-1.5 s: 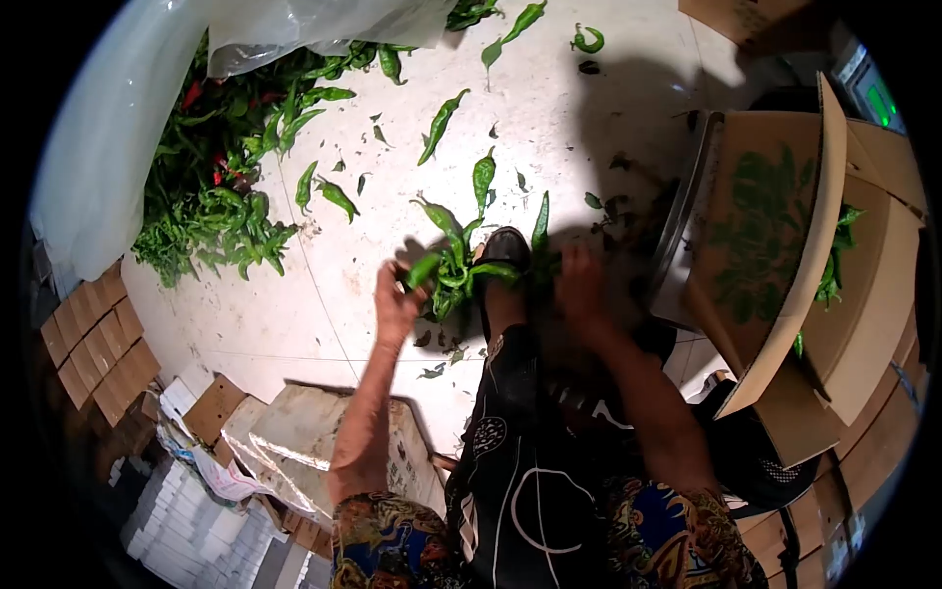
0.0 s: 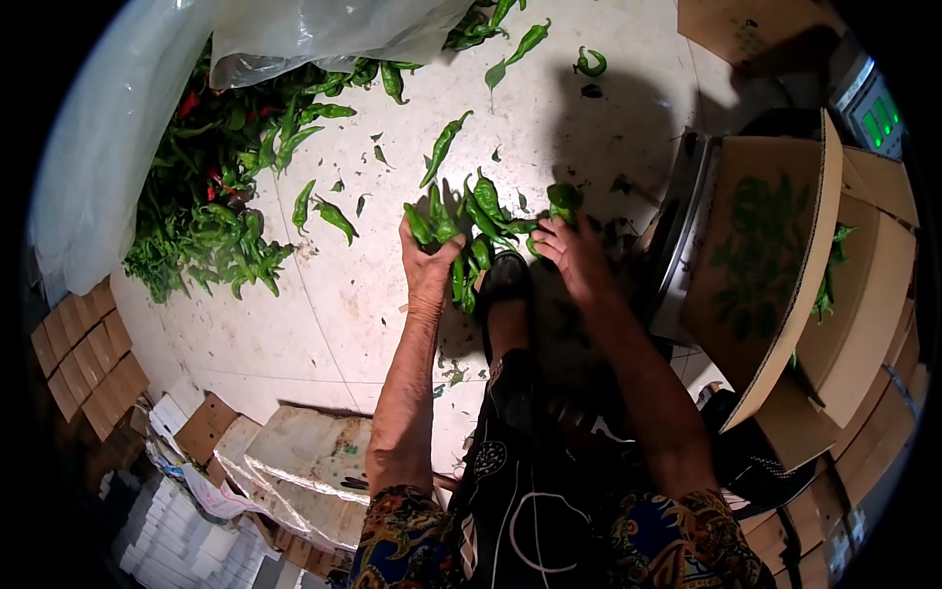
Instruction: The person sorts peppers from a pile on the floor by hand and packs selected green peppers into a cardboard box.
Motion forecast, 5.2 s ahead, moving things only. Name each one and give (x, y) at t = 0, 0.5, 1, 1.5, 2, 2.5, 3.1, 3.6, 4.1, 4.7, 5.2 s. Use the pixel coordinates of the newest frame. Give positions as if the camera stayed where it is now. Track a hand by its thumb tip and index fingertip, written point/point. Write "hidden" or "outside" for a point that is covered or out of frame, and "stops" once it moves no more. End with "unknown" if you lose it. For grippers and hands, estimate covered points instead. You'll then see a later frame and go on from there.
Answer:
large bunch of green peppers: (465, 231) (476, 219) (495, 206) (648, 251) hidden hidden hidden hidden hidden hidden hidden
long green pepper: (443, 146) (443, 146) (443, 146) (443, 146) (443, 146) (443, 146) (471, 139) (573, 206) (586, 209) hidden hidden
small bunch of green peppers: hidden hidden hidden hidden hidden (486, 242) (464, 141) (464, 294) (572, 228) (871, 329) hidden
thick green pepper: hidden hidden hidden hidden hidden (534, 243) (531, 239) (598, 304) (569, 317) (755, 478) hidden
left hand: (460, 239)/(420, 209) (478, 224)/(446, 189) (491, 210)/(475, 182) (610, 396)/(577, 186) (842, 282)/(826, 173) (488, 262)/(477, 234) (459, 157)/(450, 135) (463, 305)/(458, 286) (556, 234)/(569, 199) (872, 369)/(874, 250) (835, 413)/(848, 335)
right hand: (554, 217)/(550, 209) (508, 212)/(507, 199) (514, 204)/(516, 195) (711, 286)/(715, 240) (857, 445)/(882, 415) (571, 328)/(581, 302) (543, 263)/(554, 236) (590, 312)/(606, 297) (571, 333)/(580, 313) (751, 496)/(762, 470) (846, 401)/(865, 382)

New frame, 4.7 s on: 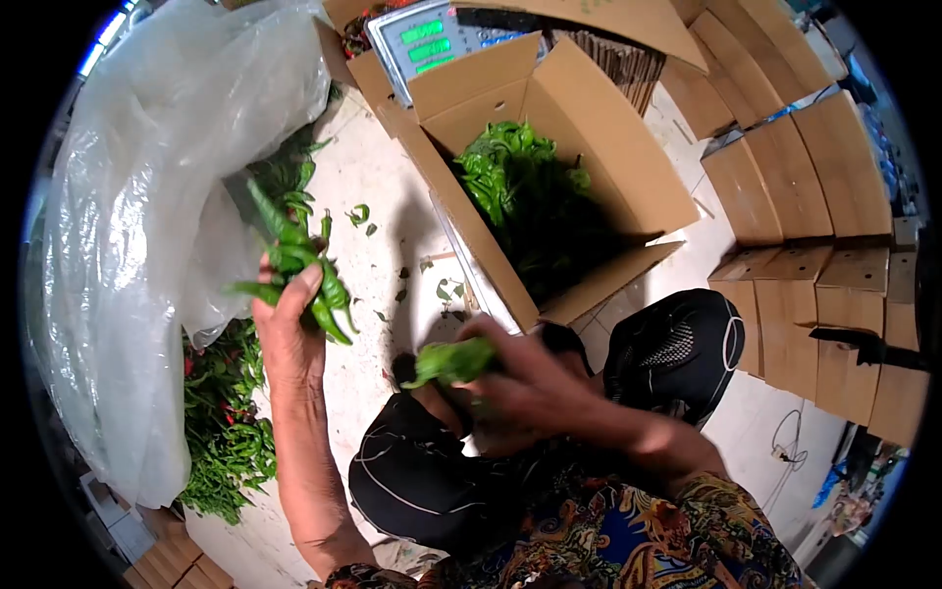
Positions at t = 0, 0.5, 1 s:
left hand: (315, 272)/(300, 241) (535, 251)/(499, 202) (561, 331)/(555, 290)
right hand: (467, 375)/(468, 352) (610, 214)/(611, 179) (617, 227)/(614, 201)

